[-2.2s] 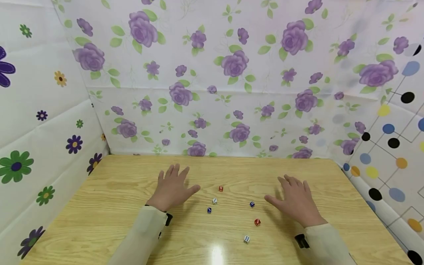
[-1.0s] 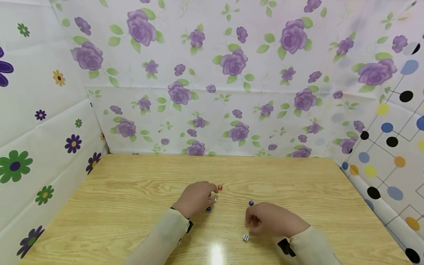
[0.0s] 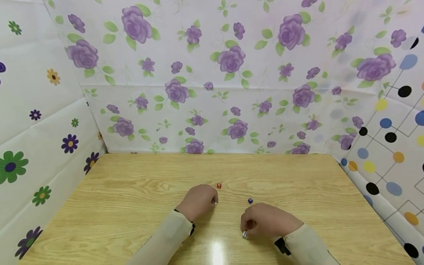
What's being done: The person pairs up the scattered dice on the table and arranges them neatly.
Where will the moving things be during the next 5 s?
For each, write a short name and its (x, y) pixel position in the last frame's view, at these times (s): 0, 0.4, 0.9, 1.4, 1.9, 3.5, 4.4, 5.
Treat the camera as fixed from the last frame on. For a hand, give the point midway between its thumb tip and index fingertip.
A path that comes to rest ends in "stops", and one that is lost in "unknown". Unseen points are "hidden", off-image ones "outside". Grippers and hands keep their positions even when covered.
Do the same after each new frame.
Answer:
white die: (216, 203) (218, 210) (222, 216) (222, 218) (225, 226) (225, 228) (226, 231) (227, 233)
white die: (245, 234) (245, 230) (245, 228) (244, 227) (241, 230) (239, 232) (235, 233) (235, 233)
left hand: (210, 201) (216, 209) (217, 213) (217, 216) (218, 224) (222, 221) (220, 228) (221, 231)
right hand: (241, 231) (242, 226) (242, 222) (243, 224) (239, 228) (236, 223) (233, 229) (234, 230)

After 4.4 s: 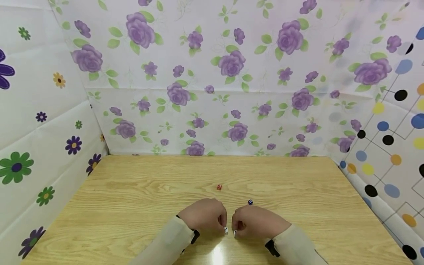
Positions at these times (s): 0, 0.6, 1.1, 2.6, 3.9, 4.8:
white die: (226, 231) (227, 233) (227, 238) (226, 242) stops
white die: (235, 233) (235, 234) (232, 238) (230, 242) stops
left hand: (220, 229) (222, 231) (219, 235) (218, 239) unknown
right hand: (234, 230) (234, 231) (231, 235) (230, 240) (242, 209) (248, 197)

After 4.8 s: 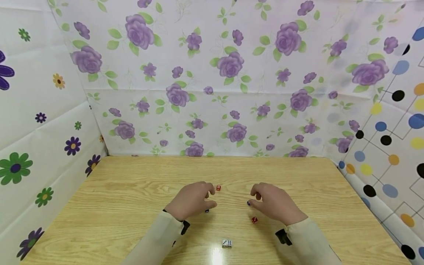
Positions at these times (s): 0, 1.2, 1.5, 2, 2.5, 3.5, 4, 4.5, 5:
blue die: (207, 211) (207, 211) (207, 211) (207, 210) (208, 206) (213, 208) (216, 209) (216, 211) (219, 212)
blue die: (248, 203) (248, 203) (248, 203) (248, 203) hidden hidden hidden (238, 210) (235, 212)
left hand: (213, 198) (209, 197) (209, 197) (205, 206) (201, 206) (204, 206) (212, 210) (213, 209) (215, 211)
right hand: (247, 198) (250, 194) (250, 195) (248, 196) (243, 199) (239, 204) (235, 208) stops

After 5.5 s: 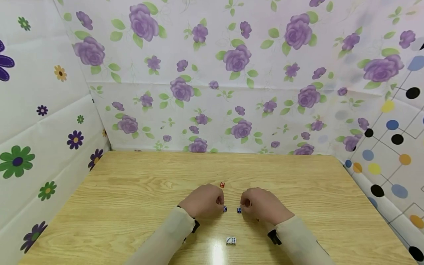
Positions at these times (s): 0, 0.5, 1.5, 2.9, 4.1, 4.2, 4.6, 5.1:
left hand: (216, 205) (218, 206) (225, 210) (227, 211) (223, 211) (222, 207) (218, 190) (218, 183)
right hand: (240, 204) (237, 208) (235, 209) (234, 211) unknown

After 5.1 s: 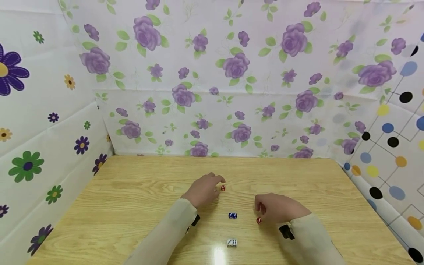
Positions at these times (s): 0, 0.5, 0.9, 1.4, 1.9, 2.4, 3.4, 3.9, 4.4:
red die: (223, 188) (223, 187) (223, 189) (223, 191) (223, 191) (224, 193) (224, 197) (229, 197) (229, 197)
red die: (259, 220) (258, 219) hidden hidden hidden hidden (247, 203) (244, 201) (242, 199)
left hand: (219, 185) (221, 186) (221, 189) (221, 190) (221, 190) (222, 191) (221, 195) (227, 196) (226, 197)
right hand: (255, 211) (256, 218) (254, 215) (254, 215) (254, 216) (254, 208) (246, 202) (242, 201) (239, 198)

